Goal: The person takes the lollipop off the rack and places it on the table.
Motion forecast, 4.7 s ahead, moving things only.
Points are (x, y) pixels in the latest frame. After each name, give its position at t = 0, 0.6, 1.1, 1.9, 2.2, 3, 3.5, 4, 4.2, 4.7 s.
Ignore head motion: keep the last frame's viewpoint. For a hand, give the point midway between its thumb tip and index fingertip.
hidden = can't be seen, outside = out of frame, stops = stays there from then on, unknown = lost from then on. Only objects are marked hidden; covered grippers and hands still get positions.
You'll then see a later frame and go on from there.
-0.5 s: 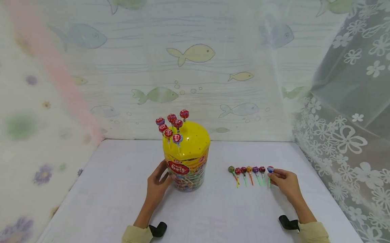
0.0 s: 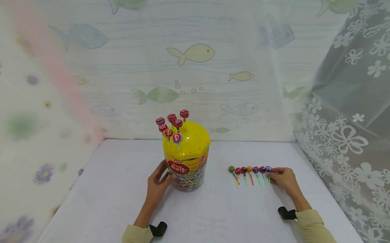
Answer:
right hand: (267, 172) (267, 173) (269, 172) (263, 166) (246, 164) (206, 137) (191, 123) (182, 119) (182, 119) (184, 115)

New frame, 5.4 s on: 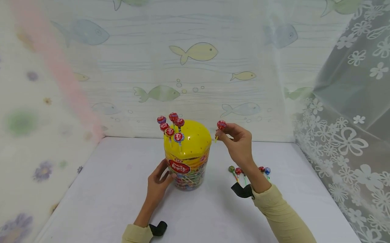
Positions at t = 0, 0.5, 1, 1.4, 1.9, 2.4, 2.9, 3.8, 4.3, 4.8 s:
red lollipop with yellow stick: (221, 126) (230, 144) (233, 161) (236, 170) (238, 176) (238, 180) (239, 180) hidden hidden hidden
right hand: (216, 130) (225, 147) (229, 166) (233, 174) (236, 182) (237, 186) (238, 187) (230, 183) (212, 174) (200, 156)

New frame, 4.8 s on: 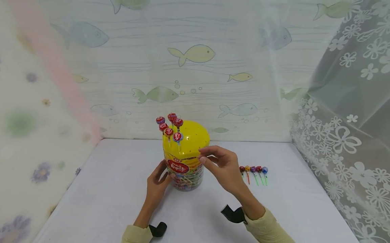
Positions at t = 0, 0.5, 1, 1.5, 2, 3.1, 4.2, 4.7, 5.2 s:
blue and red lollipop with yellow stick: (178, 138) (178, 138) (179, 138) (177, 138) (178, 136) (215, 142) (234, 161) (239, 168) (245, 174)
right hand: (199, 155) (184, 139) (177, 139) (176, 141) (177, 139) (212, 145) (231, 165) (237, 172) (244, 175)

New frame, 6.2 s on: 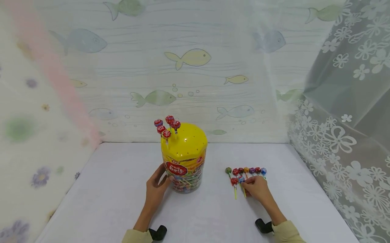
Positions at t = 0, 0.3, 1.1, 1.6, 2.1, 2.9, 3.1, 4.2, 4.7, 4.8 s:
dark pink lollipop with yellow stick: (176, 126) (176, 126) (176, 126) (176, 126) (176, 126) (175, 126) (176, 126) (179, 121) (186, 123) (189, 124)
right hand: (241, 185) (242, 186) (240, 177) (208, 170) (185, 137) (173, 131) (173, 131) (177, 126) (184, 128) (187, 129)

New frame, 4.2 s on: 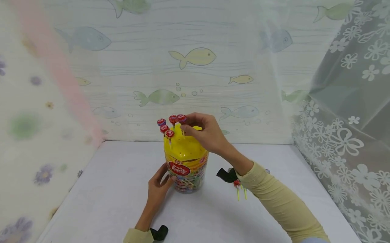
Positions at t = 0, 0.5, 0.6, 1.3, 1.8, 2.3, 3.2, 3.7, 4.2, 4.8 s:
dark pink lollipop with yellow stick: (182, 120) (189, 123) (192, 124) (211, 134) (223, 141) (235, 157) (250, 175) (250, 182) stops
right hand: (180, 126) (187, 128) (190, 129) (207, 138) (220, 146) (232, 161) (248, 178) (249, 186) stops

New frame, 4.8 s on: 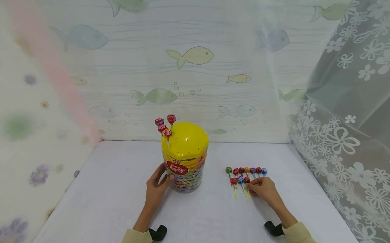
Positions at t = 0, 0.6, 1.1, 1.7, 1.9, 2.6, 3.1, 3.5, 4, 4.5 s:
red and white wrapped lollipop: (167, 134) (167, 134) (167, 134) (167, 134) (167, 134) (167, 135) (167, 135) (170, 131) (183, 133) (198, 142)
right hand: (246, 185) (239, 177) (217, 166) (182, 151) (177, 146) (164, 137) (165, 136) (168, 133) (181, 135) (195, 144)

